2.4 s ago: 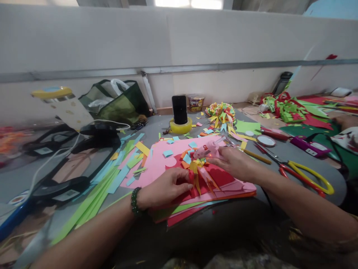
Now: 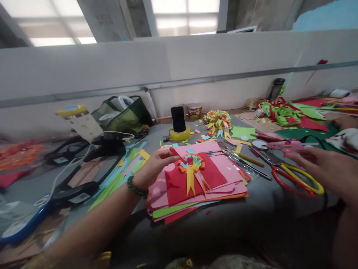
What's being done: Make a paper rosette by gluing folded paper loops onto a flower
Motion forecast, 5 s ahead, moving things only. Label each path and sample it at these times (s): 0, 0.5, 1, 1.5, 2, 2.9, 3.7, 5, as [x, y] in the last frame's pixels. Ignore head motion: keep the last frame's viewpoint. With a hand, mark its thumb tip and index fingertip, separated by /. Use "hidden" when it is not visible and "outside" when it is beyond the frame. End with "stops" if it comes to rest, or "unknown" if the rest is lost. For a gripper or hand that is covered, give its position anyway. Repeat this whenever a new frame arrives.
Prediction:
red folded paper loop: [173, 152] [180, 145] [188, 160] stops
left hand: [181, 157]/[176, 163] [186, 150]/[183, 155] [187, 157]/[183, 163] [188, 159]/[182, 164] [187, 158]/[183, 163] [184, 166]/[183, 162] [182, 166]/[184, 155] [181, 168]/[187, 168]
right hand: [281, 154]/[289, 159] [184, 152]/[191, 150] [192, 156]/[189, 160] [194, 163]/[188, 168] [195, 159]/[188, 164] [196, 162]/[189, 167] [193, 165]/[190, 167] [193, 165]/[191, 167]

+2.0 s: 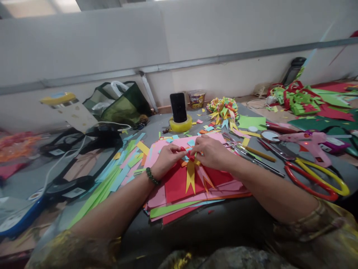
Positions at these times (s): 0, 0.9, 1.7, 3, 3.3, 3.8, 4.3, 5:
left hand: [188, 152]/[184, 157] [185, 160]/[184, 156] [182, 160]/[185, 148] [181, 163]/[188, 162] [181, 163]/[188, 162] [183, 164]/[188, 166] stops
right hand: [197, 153]/[189, 158] [198, 156]/[191, 161] [195, 159]/[191, 161] [195, 159]/[193, 161] [196, 159]/[193, 162] [196, 159]/[194, 163] [196, 160]/[196, 163] [203, 158]/[198, 165]

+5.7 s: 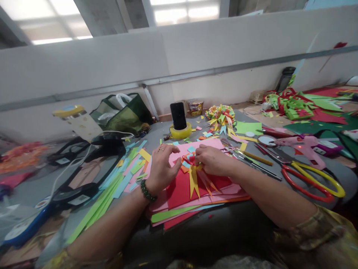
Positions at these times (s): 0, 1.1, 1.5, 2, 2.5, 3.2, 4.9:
red folded paper loop: hidden hidden hidden hidden [198, 145] [183, 150] [176, 177]
left hand: [176, 157]/[179, 154] [153, 136]/[150, 149] [160, 139]/[153, 157] [163, 142]/[162, 151] [189, 162]/[183, 144] [184, 155]/[178, 150] [187, 186]/[176, 184]
right hand: [202, 163]/[196, 167] [247, 103]/[247, 113] [233, 135]/[231, 135] [227, 134]/[226, 131] [196, 147]/[194, 137] [188, 160]/[185, 150] [326, 144]/[333, 149]

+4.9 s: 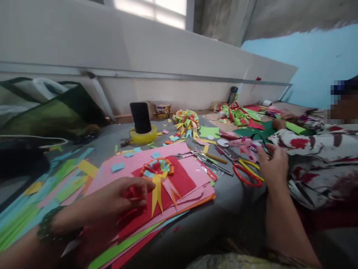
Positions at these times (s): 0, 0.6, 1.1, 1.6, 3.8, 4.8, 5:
pink hot glue gun: [245, 145] [237, 144] [177, 165] [176, 162] [243, 144] stops
red folded paper loop: [133, 194] [131, 199] [133, 198] [133, 199] [137, 170] [148, 171] [150, 170]
left hand: [148, 202]/[132, 203] [146, 208]/[135, 207] [146, 207]/[134, 209] [147, 207]/[137, 208] [147, 176]/[144, 179] [148, 167]/[142, 176] [149, 169]/[142, 177]
right hand: [256, 144]/[260, 148] [224, 155]/[237, 167] [176, 173]/[179, 178] [175, 172]/[180, 176] [238, 142]/[243, 147] [156, 171]/[156, 167] [159, 172]/[157, 167]

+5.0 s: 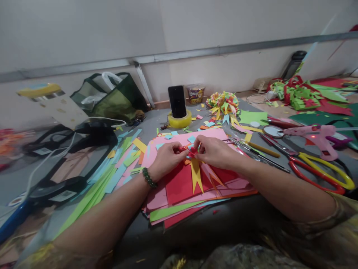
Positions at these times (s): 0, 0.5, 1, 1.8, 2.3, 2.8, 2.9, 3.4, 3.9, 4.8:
left hand: [188, 151]/[182, 157] [187, 153]/[183, 157] [186, 154]/[182, 158] [185, 174]/[189, 174] [186, 173]/[190, 171] [185, 174]/[186, 176] [186, 174]/[186, 176] [185, 173]/[187, 176] [178, 152]/[183, 152] [167, 138]/[169, 138]
right hand: [197, 155]/[194, 150] [195, 156]/[193, 153] [201, 157]/[192, 161] [202, 157]/[192, 162] [202, 155]/[193, 160] [198, 156]/[192, 159] [198, 153]/[190, 156] [197, 152]/[188, 151] [205, 120]/[212, 125] [240, 91]/[244, 115]

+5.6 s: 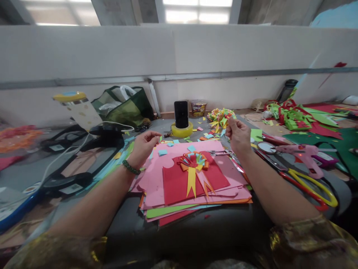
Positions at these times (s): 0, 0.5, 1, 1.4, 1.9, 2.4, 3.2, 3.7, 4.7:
left hand: [159, 138]/[161, 138] [160, 138]/[162, 138] [160, 139]/[161, 138] [160, 139]/[162, 138] [160, 139]/[162, 138] [158, 138]/[161, 137] [162, 140]/[164, 140] [165, 143]/[167, 144] [184, 150]/[179, 153]
right hand: [227, 111]/[229, 125] [232, 107]/[230, 128] [245, 110]/[239, 126] [227, 117]/[232, 123] [236, 108]/[232, 128] [224, 115]/[231, 126] [199, 125]/[204, 129] [193, 131]/[195, 128] [184, 145]/[179, 140]

